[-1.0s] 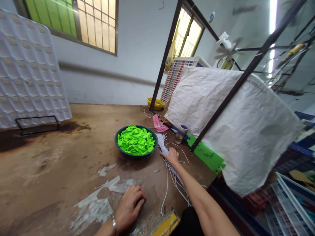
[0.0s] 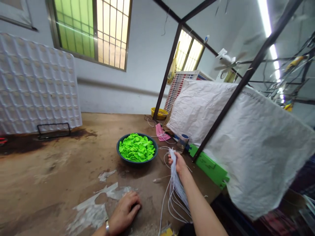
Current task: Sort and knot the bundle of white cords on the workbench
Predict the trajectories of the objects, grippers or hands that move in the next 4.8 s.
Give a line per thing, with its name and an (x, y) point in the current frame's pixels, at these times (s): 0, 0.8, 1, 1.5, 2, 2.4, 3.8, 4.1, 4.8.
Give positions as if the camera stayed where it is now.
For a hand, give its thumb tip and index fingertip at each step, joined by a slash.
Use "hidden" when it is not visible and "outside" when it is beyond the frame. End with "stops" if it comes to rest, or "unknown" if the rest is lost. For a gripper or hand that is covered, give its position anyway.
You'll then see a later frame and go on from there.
bundle of white cords: (176, 180) (164, 186) (161, 186) (158, 186) (160, 182) (158, 184) (174, 164) (169, 167) (172, 170)
white tie cord: hidden (149, 172) (148, 173) (146, 174) (143, 170) (141, 173) (111, 156) (114, 157) (109, 155)
left hand: (139, 204)/(140, 208) (148, 171)/(151, 170) (146, 170)/(149, 169) (141, 167)/(143, 165) (141, 169)/(140, 171) (138, 172)/(139, 170) (111, 155)/(110, 155) (117, 155)/(114, 156) (118, 164)/(119, 166)
right hand: (171, 150)/(170, 153) (151, 175)/(148, 162) (146, 176)/(150, 162) (144, 183)/(145, 184) (153, 175)/(151, 176) (149, 179)/(147, 180) (171, 150)/(171, 152) (164, 154)/(165, 155) (166, 160)/(167, 161)

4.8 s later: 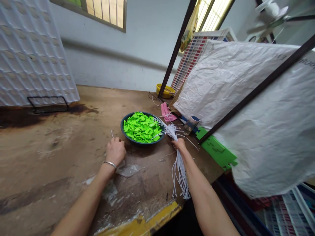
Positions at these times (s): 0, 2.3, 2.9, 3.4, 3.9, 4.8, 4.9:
bundle of white cords: (179, 152) hidden (181, 158) (187, 157) (183, 158) (184, 161) (184, 160)
white tie cord: (113, 135) (118, 144) stops
left hand: (123, 145)/(124, 146) (167, 174)/(167, 171) outside (164, 169)/(162, 172) unknown

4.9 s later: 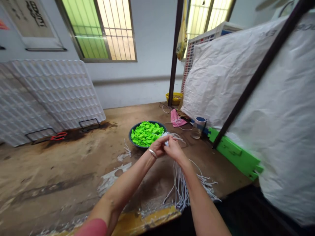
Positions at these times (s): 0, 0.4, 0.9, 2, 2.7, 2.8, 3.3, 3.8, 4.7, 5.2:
bundle of white cords: (176, 161) (147, 151) (117, 165) (121, 172) (119, 172) (120, 177) (125, 182) (127, 182) (125, 181) (125, 179)
white tie cord: (127, 149) (127, 149) (127, 149) (127, 149) (130, 155) (133, 159) (135, 170) (136, 169) (138, 162) (136, 161)
left hand: (171, 134)/(172, 138) (139, 137)/(139, 140) unknown
right hand: (165, 146)/(164, 141) (141, 156)/(142, 146) (129, 181)/(131, 180) (134, 187)/(137, 184) (127, 153)/(128, 154) (128, 155)/(130, 157) (131, 161)/(137, 165) (134, 159)/(138, 163) (138, 159)/(141, 164) (135, 160)/(135, 165)

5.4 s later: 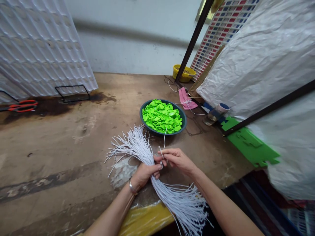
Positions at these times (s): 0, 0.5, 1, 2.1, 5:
white tie cord: (162, 155) (163, 160) (165, 160) (161, 160) (150, 150)
right hand: (163, 155)/(157, 153) (160, 160)/(159, 161) (159, 157)/(163, 156) (162, 158)/(161, 165) (150, 168)/(152, 167)

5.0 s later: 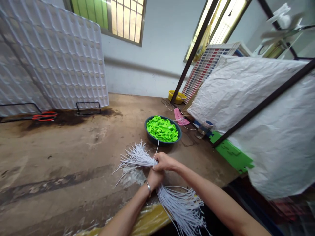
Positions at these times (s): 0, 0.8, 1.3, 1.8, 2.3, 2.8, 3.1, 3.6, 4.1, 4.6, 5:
bundle of white cords: (158, 180) (167, 173) (167, 176) (167, 181) (167, 176) (162, 164) (163, 166) (158, 165) (155, 162) (157, 164) (159, 162)
white tie cord: (157, 150) (167, 154) (163, 158) (161, 158) (152, 162) (156, 155) (156, 157) (156, 156) (153, 157) (156, 160) (156, 160)
left hand: (167, 164)/(163, 170) (163, 163)/(163, 166) (161, 164)/(162, 164) (156, 163)/(156, 161) (157, 160)/(153, 160) (157, 160)/(154, 159) (158, 162)/(157, 162) (154, 161)/(153, 159) (153, 157)/(149, 156) (154, 161)/(153, 158) (154, 159)/(152, 158)
right hand: (155, 169)/(157, 167) (164, 162)/(163, 162) (163, 163)/(161, 164) (161, 166)/(158, 165) (164, 166)/(162, 165) (168, 159)/(167, 156) (168, 157)/(166, 155) (170, 157)/(166, 155) (167, 156)/(167, 153) (168, 153)/(166, 152) (178, 145)/(177, 150)

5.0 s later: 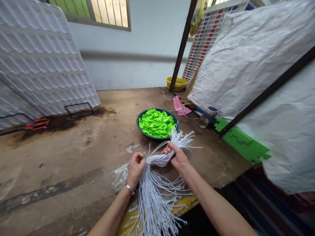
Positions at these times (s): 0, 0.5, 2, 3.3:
bundle of white cords: (149, 163) (152, 164) (168, 162) (150, 149)
white tie cord: (147, 159) (150, 161) (172, 155) (150, 146)
left hand: (145, 160)/(143, 158) (149, 163)/(146, 160) (171, 155)/(168, 151) (154, 147)/(156, 147)
right hand: (169, 142)/(170, 147) (170, 146)/(166, 142) (185, 136)/(184, 133) (217, 124)/(215, 125)

